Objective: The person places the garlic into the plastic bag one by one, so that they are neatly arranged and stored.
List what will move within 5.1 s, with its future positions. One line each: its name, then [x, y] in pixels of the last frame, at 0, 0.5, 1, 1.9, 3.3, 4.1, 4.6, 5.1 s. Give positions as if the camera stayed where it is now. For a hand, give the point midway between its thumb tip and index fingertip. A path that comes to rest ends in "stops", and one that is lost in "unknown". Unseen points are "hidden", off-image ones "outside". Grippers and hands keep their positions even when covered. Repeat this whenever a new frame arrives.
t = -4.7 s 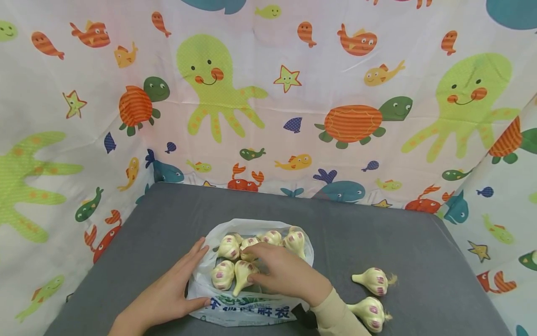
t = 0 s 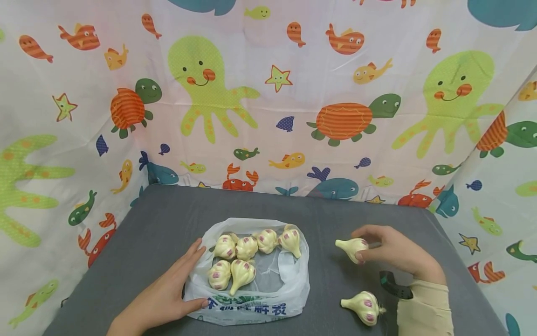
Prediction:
white garlic bulb with purple marks: [356, 249] [345, 245] [333, 242] [308, 248] [278, 265] [272, 265] [267, 262] [265, 262]
right hand: [352, 246] [342, 240] [331, 239] [308, 246] [275, 266] [269, 266] [265, 261] [262, 261]

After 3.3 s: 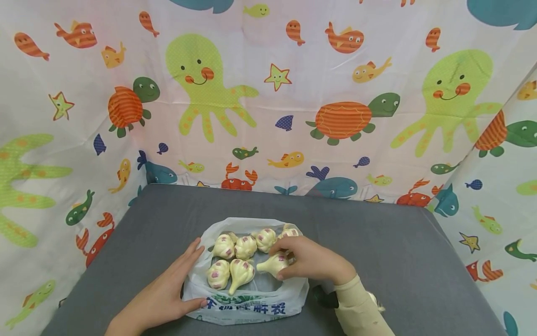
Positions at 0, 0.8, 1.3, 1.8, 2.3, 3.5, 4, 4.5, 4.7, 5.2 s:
white garlic bulb with purple marks: [277, 265] [271, 265] [267, 262] [264, 262] stops
right hand: [274, 266] [268, 265] [264, 261] [261, 260] [262, 258] [278, 249] [296, 252] [315, 260] [321, 264] [332, 272]

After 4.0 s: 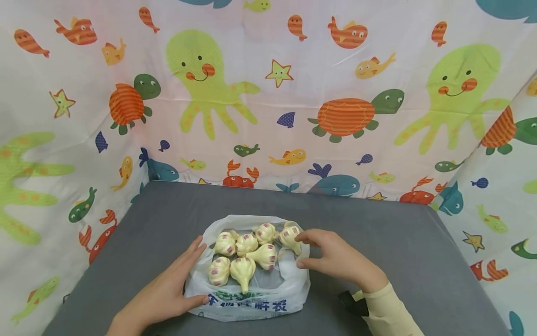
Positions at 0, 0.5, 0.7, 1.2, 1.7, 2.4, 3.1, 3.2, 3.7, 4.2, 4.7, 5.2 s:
white garlic bulb with purple marks: [367, 305] [367, 305] [367, 305] [367, 305] [367, 305] [368, 307] [367, 305] [367, 304] [363, 300] [349, 291] [338, 281] [329, 276]
right hand: [298, 250] [316, 258] [322, 262] [333, 270] [349, 283] [360, 298] [360, 297] [360, 297] [355, 291] [343, 282] [333, 273] [324, 269]

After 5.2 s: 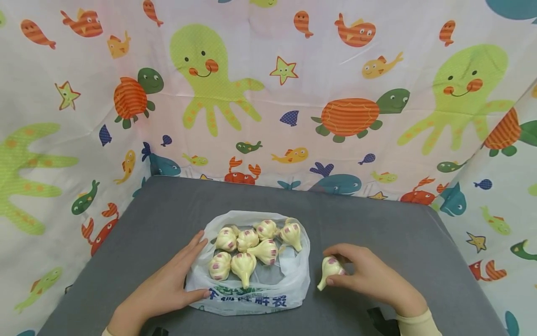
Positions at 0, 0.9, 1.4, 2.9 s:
white garlic bulb with purple marks: [332, 270] [309, 260] [299, 257] [283, 259]
right hand: [324, 266] [303, 257] [294, 254] [277, 258]

